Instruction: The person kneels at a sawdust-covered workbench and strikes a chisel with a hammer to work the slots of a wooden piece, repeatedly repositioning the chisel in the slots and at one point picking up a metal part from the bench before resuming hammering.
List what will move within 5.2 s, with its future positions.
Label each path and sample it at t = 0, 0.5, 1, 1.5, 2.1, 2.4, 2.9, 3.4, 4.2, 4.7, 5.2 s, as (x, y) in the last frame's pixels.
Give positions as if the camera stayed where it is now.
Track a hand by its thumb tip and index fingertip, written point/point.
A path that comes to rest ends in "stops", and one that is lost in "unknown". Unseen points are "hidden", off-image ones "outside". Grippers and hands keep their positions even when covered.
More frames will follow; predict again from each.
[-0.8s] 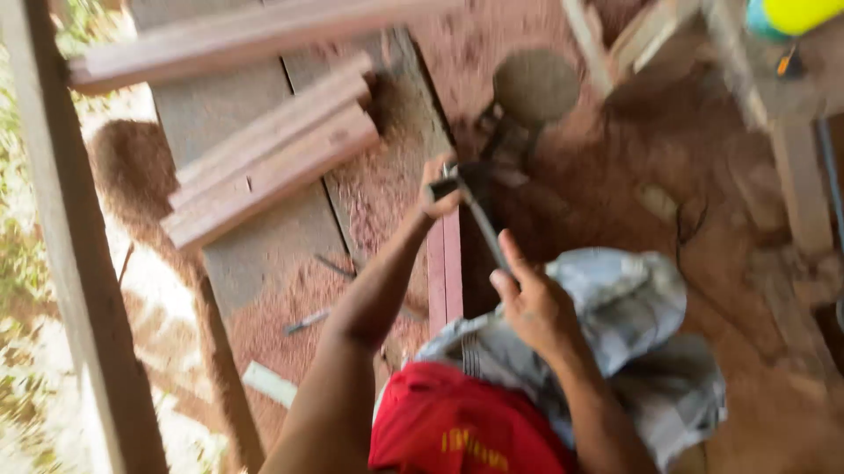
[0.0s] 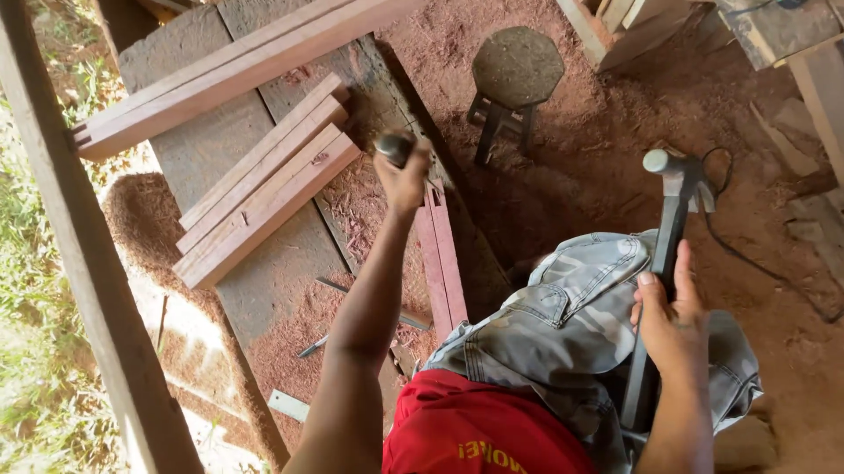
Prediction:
claw hammer with dark handle: (659, 276) (663, 283) (662, 285) (665, 285) (663, 287) (667, 289) (667, 289) (668, 289) (668, 292) stops
chisel with round metal-capped handle: (394, 149) (406, 166) (399, 176) (400, 177) (402, 181) (402, 186) (403, 183) (405, 175) (409, 173) (408, 193) (405, 198)
left hand: (426, 143)/(419, 148) (432, 159)/(420, 165) (429, 163)/(421, 170) (425, 164)/(416, 171) (428, 167)/(420, 176) (426, 171)/(418, 178) (426, 168)/(418, 176) (428, 159)/(421, 172) (434, 162)/(422, 173) (431, 177)/(422, 185) (430, 185)/(421, 190)
right hand: (645, 276)/(683, 242) (645, 283)/(682, 249) (645, 285)/(683, 253) (647, 288)/(684, 253) (648, 291)/(683, 256) (651, 295)/(689, 261) stops

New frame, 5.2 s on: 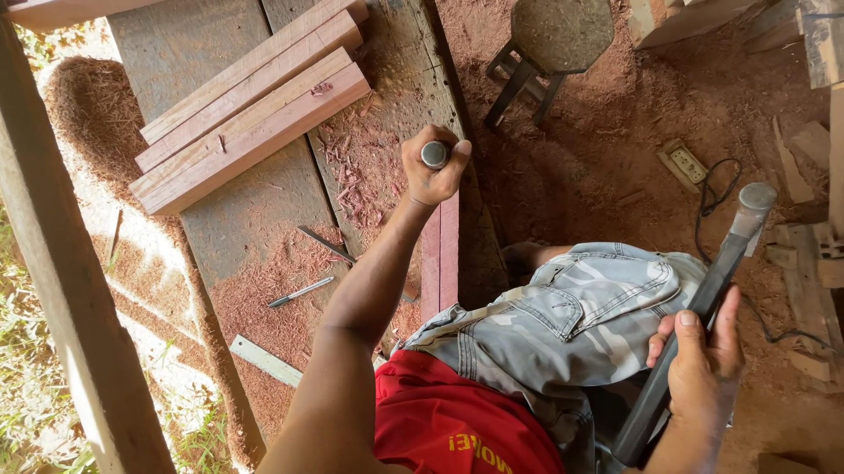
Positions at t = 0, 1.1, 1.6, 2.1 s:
claw hammer with dark handle: (696, 313) (704, 314) (699, 309) (670, 233)
chisel with round metal-capped handle: (434, 154) (435, 169) (445, 137) (452, 135)
left hand: (467, 145)/(454, 148) (468, 155)/(454, 159) (473, 128)/(459, 137) (481, 126)/(464, 137)
right hand: (685, 313)/(732, 282) (691, 313)/(739, 283) (681, 307)/(734, 276) (608, 273)/(688, 243)

